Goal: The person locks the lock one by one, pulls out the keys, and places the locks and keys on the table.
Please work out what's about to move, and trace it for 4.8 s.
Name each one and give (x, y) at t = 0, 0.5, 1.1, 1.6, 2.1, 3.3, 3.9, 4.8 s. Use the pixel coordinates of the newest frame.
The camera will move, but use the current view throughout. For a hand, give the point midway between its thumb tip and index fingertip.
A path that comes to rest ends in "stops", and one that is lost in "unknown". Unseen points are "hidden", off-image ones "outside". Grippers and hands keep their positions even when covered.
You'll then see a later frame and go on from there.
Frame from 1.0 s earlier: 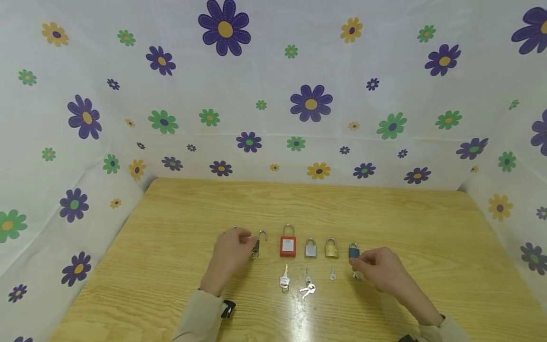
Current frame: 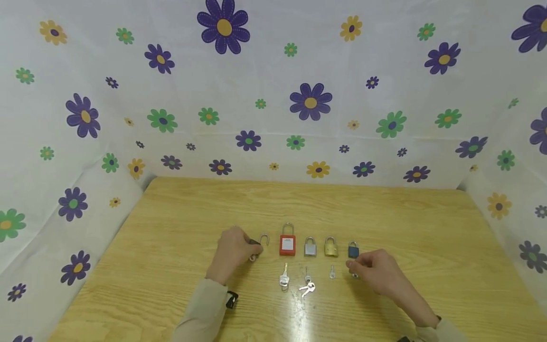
black padlock: (255, 243) (256, 242) (268, 235) (284, 248) (294, 261) (303, 264) (302, 264) (306, 266)
silver key on a ring: (253, 257) (252, 257) (267, 248) (283, 261) (287, 276) hidden hidden (303, 281)
left hand: (250, 248) (250, 242) (262, 232) (276, 245) (287, 258) (296, 261) stops
right hand: (336, 262) (336, 263) (324, 258) (308, 255) (301, 258) (297, 252) stops

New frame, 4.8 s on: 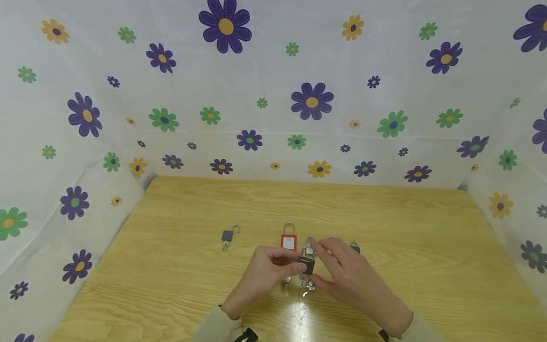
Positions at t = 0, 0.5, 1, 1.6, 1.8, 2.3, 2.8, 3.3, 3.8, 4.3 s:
black padlock: (307, 265) (309, 268) (311, 271) (311, 269) (310, 268) (305, 261) (303, 255) stops
silver key on a ring: (304, 280) (306, 283) (307, 286) (306, 284) (307, 282) (306, 276) (305, 272) (304, 270) stops
left hand: (295, 258) (297, 260) (298, 262) (299, 261) (299, 260) (296, 255) (293, 250) (294, 249) (292, 249) (291, 245)
right hand: (299, 253) (300, 255) (302, 260) (301, 259) (301, 258) (301, 254) (296, 270) (292, 268) stops

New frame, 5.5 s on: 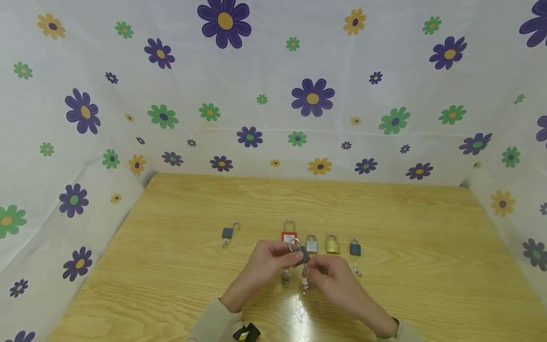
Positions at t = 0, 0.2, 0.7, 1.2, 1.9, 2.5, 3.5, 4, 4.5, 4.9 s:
black padlock: (302, 255) (294, 246) (272, 240) (251, 236) (245, 236) (248, 237) (252, 238) (266, 243) stops
silver key on a ring: (305, 269) (303, 268) (300, 273) (277, 277) (262, 271) (258, 278) stops
left hand: (292, 247) (287, 239) (266, 235) (246, 230) (240, 229) (243, 231) (247, 232) (259, 236) stops
right hand: (295, 268) (295, 272) (290, 275) (271, 278) (266, 270) (260, 271) (284, 251) (332, 245) (342, 248) (345, 248)

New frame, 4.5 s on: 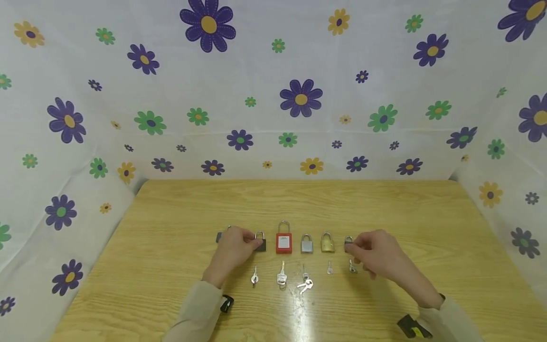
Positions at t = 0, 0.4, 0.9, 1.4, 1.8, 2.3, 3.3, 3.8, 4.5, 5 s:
small blue padlock: (220, 237) (220, 237) (220, 237) (220, 237) (223, 234) (228, 236) (276, 252) (294, 265) stops
small key on a ring: hidden hidden hidden hidden hidden hidden (275, 265) (289, 277) (294, 279) (298, 280)
left hand: (252, 236) (251, 238) (239, 230) (215, 238) (218, 239) (224, 234) (270, 251) (286, 264) stops
right hand: (335, 247) (338, 247) (341, 249) (340, 250) (338, 253) (337, 255) (310, 263) (294, 262) stops

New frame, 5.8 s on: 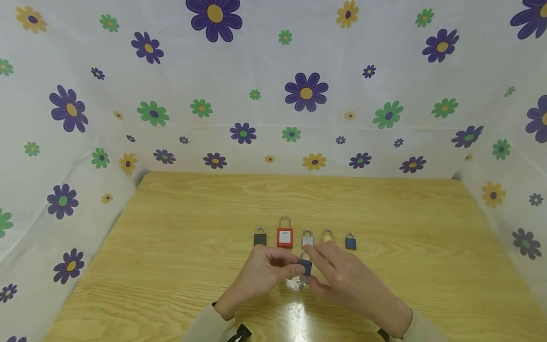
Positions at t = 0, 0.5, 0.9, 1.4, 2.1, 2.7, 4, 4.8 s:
small blue padlock: (305, 267) (306, 269) (306, 268) (301, 257) (299, 252) (289, 240) (224, 233) (220, 232)
small key on a ring: (303, 280) (303, 282) (303, 281) (302, 271) (301, 265) (298, 280) (257, 275) (244, 274)
left hand: (293, 262) (294, 263) (295, 263) (293, 255) (291, 250) (281, 236) (220, 228) (216, 228)
right hand: (296, 256) (298, 257) (298, 257) (296, 248) (292, 264) (289, 276) (253, 273) (235, 265)

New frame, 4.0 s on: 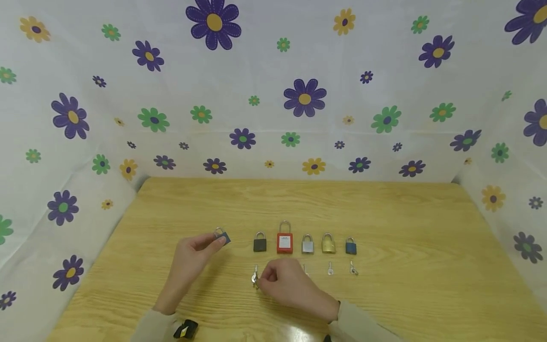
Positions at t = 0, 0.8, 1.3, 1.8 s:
small key on a ring: (257, 280) (243, 279) (235, 279) (235, 279)
right hand: (253, 278) (235, 270) (262, 256) unknown

